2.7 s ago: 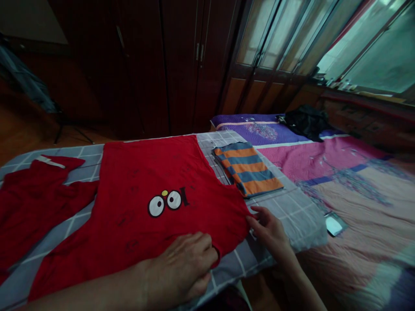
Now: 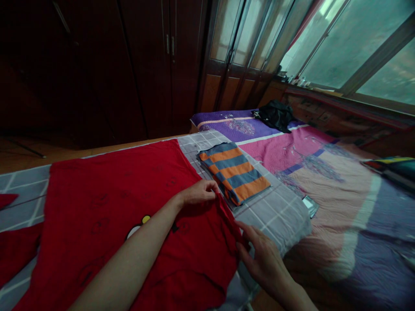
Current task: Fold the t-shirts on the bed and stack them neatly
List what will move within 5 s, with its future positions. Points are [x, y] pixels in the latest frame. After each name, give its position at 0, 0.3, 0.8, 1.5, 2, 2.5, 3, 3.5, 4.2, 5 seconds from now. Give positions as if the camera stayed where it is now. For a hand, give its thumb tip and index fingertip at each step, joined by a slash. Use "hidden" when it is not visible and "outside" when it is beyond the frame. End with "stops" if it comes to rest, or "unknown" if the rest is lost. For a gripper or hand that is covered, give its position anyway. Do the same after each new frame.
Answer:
left hand: [215, 197]/[219, 197] [220, 194]/[220, 194] [218, 199]/[224, 194] [218, 201]/[221, 199] [213, 198]/[219, 194] [212, 200]/[221, 192] [218, 203]/[218, 203] [203, 209]/[207, 212] [213, 207]/[217, 211] [213, 205]/[215, 190]
right hand: [241, 241]/[234, 223] [243, 225]/[245, 231] [248, 221]/[247, 222] [250, 226]/[249, 226] [236, 236]/[235, 226] [237, 228]/[237, 221] [245, 234]/[239, 229] [241, 239]/[238, 238] [240, 252]/[233, 247] [212, 269]/[212, 229]

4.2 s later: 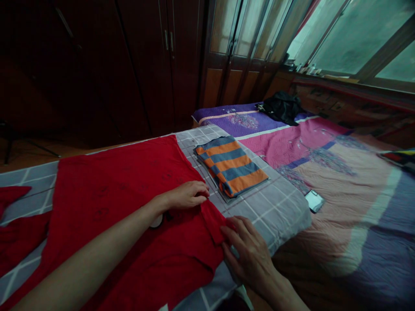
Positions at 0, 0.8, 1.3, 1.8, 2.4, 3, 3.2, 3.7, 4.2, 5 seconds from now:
red t-shirt with cartoon eyes: [131, 210] [126, 214] [131, 213] [139, 221] [140, 210] [140, 208] [140, 210] [146, 206] stops
crumpled red garment with white label: [18, 233] [18, 233] [18, 233] [18, 233] [18, 233] [18, 233] [18, 233] [18, 233] hidden outside
left hand: [206, 198]/[210, 201] [207, 197]/[210, 183] unknown
right hand: [229, 240]/[222, 235] [203, 255]/[203, 219] [199, 270]/[201, 226] [222, 267]/[207, 238] outside outside outside outside outside/[102, 307] [124, 308]/[103, 306]

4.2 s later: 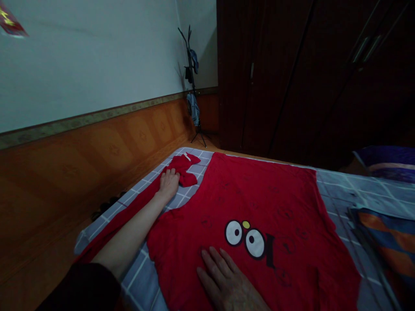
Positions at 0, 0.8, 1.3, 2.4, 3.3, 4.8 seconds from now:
left hand: [176, 178]/[180, 177] [193, 195]/[194, 192] [178, 212]/[171, 212] [164, 215]/[159, 221] [185, 269]/[196, 262] [196, 254]/[201, 236]
right hand: [205, 296]/[199, 268] [206, 290]/[199, 267] outside/[199, 269] outside/[196, 272] stops

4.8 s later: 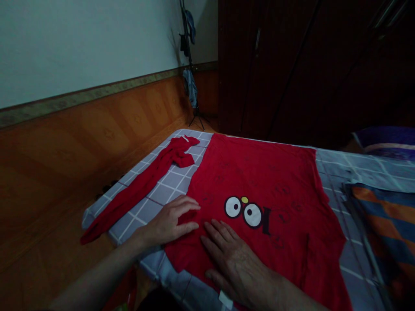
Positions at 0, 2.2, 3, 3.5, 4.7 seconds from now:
red t-shirt with cartoon eyes: [254, 204] [244, 208] [242, 214] [241, 219] [250, 184]
left hand: [198, 226]/[202, 211] [159, 238]/[179, 242] unknown
right hand: [210, 274]/[198, 237] outside unknown

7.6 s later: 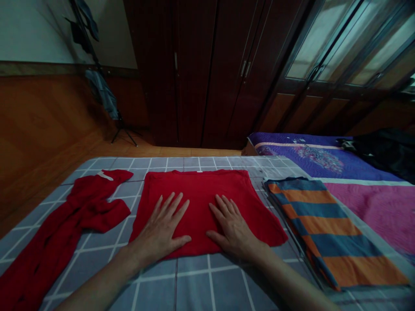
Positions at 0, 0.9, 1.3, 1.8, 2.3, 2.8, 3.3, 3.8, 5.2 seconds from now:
left hand: [189, 237]/[193, 205] [201, 253]/[211, 230] [198, 248]/[211, 223] [205, 255]/[212, 225] [220, 261]/[214, 214] [182, 226]/[174, 200] [167, 218]/[162, 196] [167, 186]/[154, 175] [204, 196]/[203, 184]
right hand: [212, 230]/[212, 203] [206, 242]/[207, 208] [208, 242]/[207, 209] [210, 242]/[208, 210] [212, 235]/[211, 206] [212, 236]/[211, 207] [211, 236]/[210, 208] [212, 236]/[210, 209] [211, 191]/[210, 181]

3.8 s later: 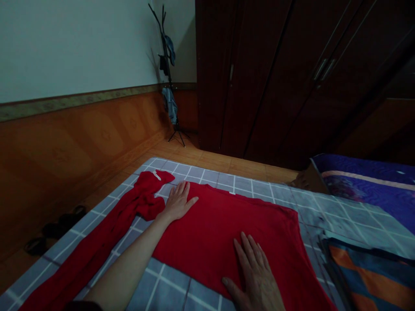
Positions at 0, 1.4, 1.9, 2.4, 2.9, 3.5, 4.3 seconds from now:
left hand: [197, 198]/[190, 184] [229, 225]/[232, 210] [228, 216]/[227, 198] [212, 200]/[208, 185] [206, 252]/[211, 224] [209, 283]/[219, 245] [175, 232]/[182, 219]
right hand: [228, 273]/[233, 241] [239, 221]/[240, 208] [246, 214]/[255, 202] [247, 213]/[262, 201] [225, 268]/[232, 237] [314, 292]/[325, 278] [312, 288]/[308, 286]

